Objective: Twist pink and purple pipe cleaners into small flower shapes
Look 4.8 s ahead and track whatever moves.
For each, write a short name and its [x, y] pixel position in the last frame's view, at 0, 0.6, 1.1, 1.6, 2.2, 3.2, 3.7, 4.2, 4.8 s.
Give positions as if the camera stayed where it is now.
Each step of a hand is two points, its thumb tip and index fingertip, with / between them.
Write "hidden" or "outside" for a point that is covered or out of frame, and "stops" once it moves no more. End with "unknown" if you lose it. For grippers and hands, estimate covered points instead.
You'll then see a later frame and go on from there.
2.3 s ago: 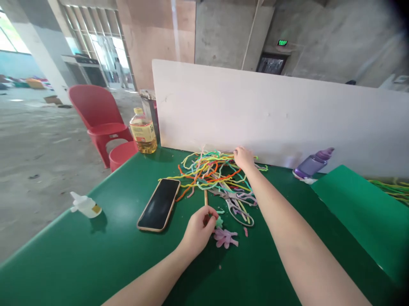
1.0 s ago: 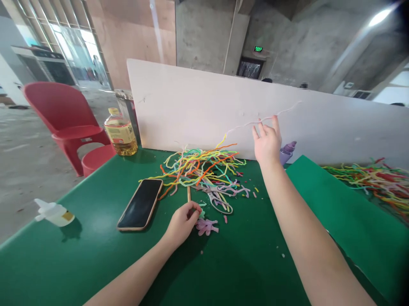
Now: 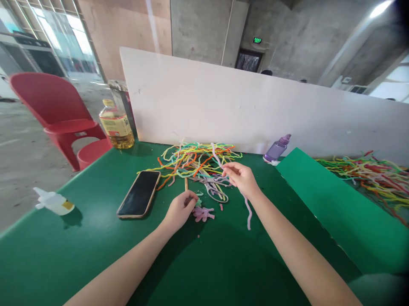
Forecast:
wavy lilac pipe cleaner: [235, 182] [207, 199] [204, 198] [202, 193] [196, 218] [196, 214] [197, 213] [198, 215] [198, 216]
lilac pipe cleaner: hidden hidden hidden hidden hidden [201, 164] [208, 145] [245, 148] [198, 177]
teal pipe cleaner: hidden hidden hidden hidden hidden hidden hidden [242, 161] [249, 227]
left hand: [196, 199]/[198, 200] [188, 189]/[191, 189] [183, 185]/[187, 189] [173, 181]/[176, 185] [178, 182]/[180, 185] [178, 182]/[181, 186] [177, 182]/[182, 186] [179, 183]/[182, 186] [178, 183]/[181, 183]
right hand: [226, 169]/[223, 168] [212, 203]/[209, 202] [211, 203]/[212, 206] [217, 198]/[222, 205] [211, 173]/[211, 175] [201, 165]/[203, 168] [212, 141]/[212, 146] [253, 134]/[253, 135] [213, 184]/[213, 187]

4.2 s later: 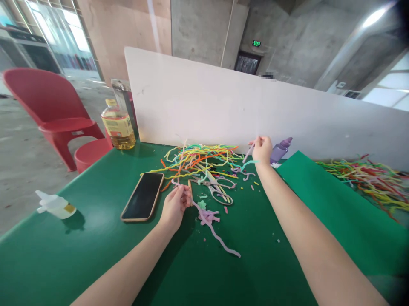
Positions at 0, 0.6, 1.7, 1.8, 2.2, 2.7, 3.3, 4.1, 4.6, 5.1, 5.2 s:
wavy lilac pipe cleaner: [206, 218] [206, 220] [207, 208] [207, 207] [208, 203] [206, 199] [212, 198] [217, 206] [217, 203] [198, 198] [199, 196]
lilac pipe cleaner: [250, 150] [206, 180] [207, 205] [206, 204] [208, 204] [205, 199] [213, 174] [251, 185] stops
teal pipe cleaner: [247, 164] [262, 232] [255, 211] stops
left hand: [186, 186]/[189, 189] [185, 186]/[188, 185] [187, 187]/[190, 193] [187, 188]/[191, 194] [183, 186]/[188, 191] [182, 185]/[186, 189] [195, 192]/[191, 186] [196, 194]/[193, 189] [196, 194]/[193, 189] [186, 188]/[185, 190] [184, 189]/[184, 189]
right hand: [259, 137]/[258, 138] [222, 187]/[221, 190] [222, 217]/[222, 217] [225, 214]/[223, 214] [230, 215]/[228, 221] [235, 208]/[227, 220] [246, 190]/[239, 194] [259, 224]/[259, 220] unknown

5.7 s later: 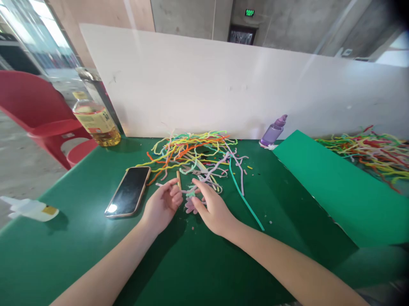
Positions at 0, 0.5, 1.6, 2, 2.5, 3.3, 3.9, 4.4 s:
wavy lilac pipe cleaner: [187, 192] [189, 208] [187, 212] [185, 208] [175, 215] [177, 226] [174, 229] [192, 201]
left hand: [173, 185]/[178, 182] [183, 189]/[194, 185] [177, 185]/[187, 179] [182, 189]/[194, 189] [174, 184]/[178, 194] [191, 199]/[197, 216] [192, 201]/[185, 222] [193, 206]/[193, 212]
right hand: [196, 198]/[192, 184] [190, 207]/[191, 220] [195, 194]/[188, 207] [185, 210]/[187, 228] [190, 203]/[185, 207] [194, 199]/[187, 201] [194, 204]/[193, 202] [196, 197]/[195, 194]

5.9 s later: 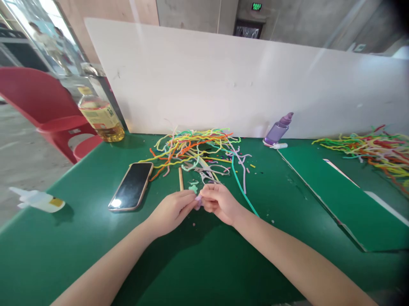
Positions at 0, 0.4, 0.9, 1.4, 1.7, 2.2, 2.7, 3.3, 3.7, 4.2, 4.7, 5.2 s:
wavy lilac pipe cleaner: [197, 200] [188, 203] [186, 196] [183, 195] [182, 195] [183, 191] [184, 189] [189, 191] [191, 192] [192, 196] stops
left hand: [195, 200]/[196, 210] [190, 195]/[197, 198] [186, 193]/[194, 198] [177, 183]/[184, 190] [172, 181]/[177, 186] [171, 180]/[174, 185] [170, 179]/[174, 185] [175, 180]/[177, 193] [186, 184]/[192, 191] [195, 197]/[198, 207] [192, 197]/[193, 208] [195, 196]/[195, 208]
right hand: [200, 190]/[209, 198] [191, 207]/[191, 190] [190, 207]/[186, 211] [189, 205]/[182, 211] [190, 200]/[184, 206] [196, 193]/[190, 204] [198, 190]/[193, 186] [202, 184]/[202, 190] [206, 182]/[204, 189] [201, 186]/[201, 188] [200, 188]/[202, 189] [199, 194]/[199, 212]

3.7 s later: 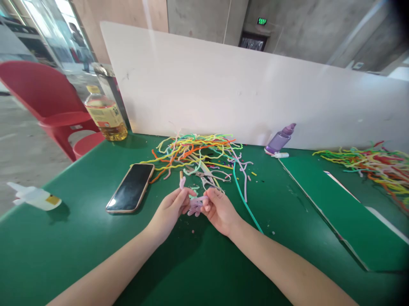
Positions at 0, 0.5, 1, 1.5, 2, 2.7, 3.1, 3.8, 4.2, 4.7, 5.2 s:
wavy lilac pipe cleaner: [194, 198] [194, 202] [193, 202] [197, 202] [195, 194] [185, 195] [185, 193] [187, 193] [189, 194] [189, 194] [193, 210]
left hand: [189, 190]/[194, 197] [197, 203]/[200, 214] [194, 203]/[194, 214] [197, 203]/[196, 215] [182, 193]/[191, 198] [168, 179]/[176, 184] [165, 180]/[169, 188] [169, 182]/[172, 192] [165, 179]/[169, 191] [165, 179]/[167, 196] [176, 183]/[173, 201]
right hand: [209, 188]/[207, 195] [204, 192]/[204, 195] [202, 195]/[205, 195] [202, 200]/[201, 220] [217, 184]/[209, 200] [199, 197]/[197, 206] [200, 195]/[196, 195] [206, 192]/[203, 189] [204, 194]/[205, 189] [207, 191]/[209, 189] [197, 201]/[192, 206]

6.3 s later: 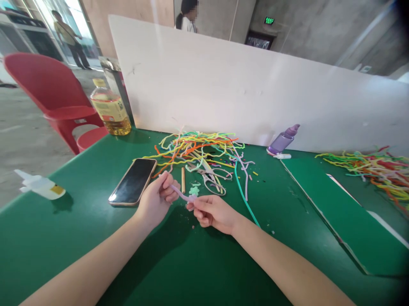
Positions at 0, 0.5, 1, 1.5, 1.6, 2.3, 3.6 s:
wavy lilac pipe cleaner: [185, 196] [185, 195] [185, 193] [184, 191] [184, 188] [209, 207] [206, 214]
left hand: [168, 173]/[165, 189] [167, 173]/[164, 189] [167, 173]/[164, 189] [164, 171]/[163, 187] [162, 170]/[163, 184] [206, 229]/[212, 229] [194, 200]/[200, 195]
right hand: [194, 203]/[188, 210] [196, 202]/[190, 206] [199, 198]/[194, 203] [199, 196]/[193, 201] [199, 196]/[194, 201] [208, 185]/[199, 191] [200, 195]/[201, 216]

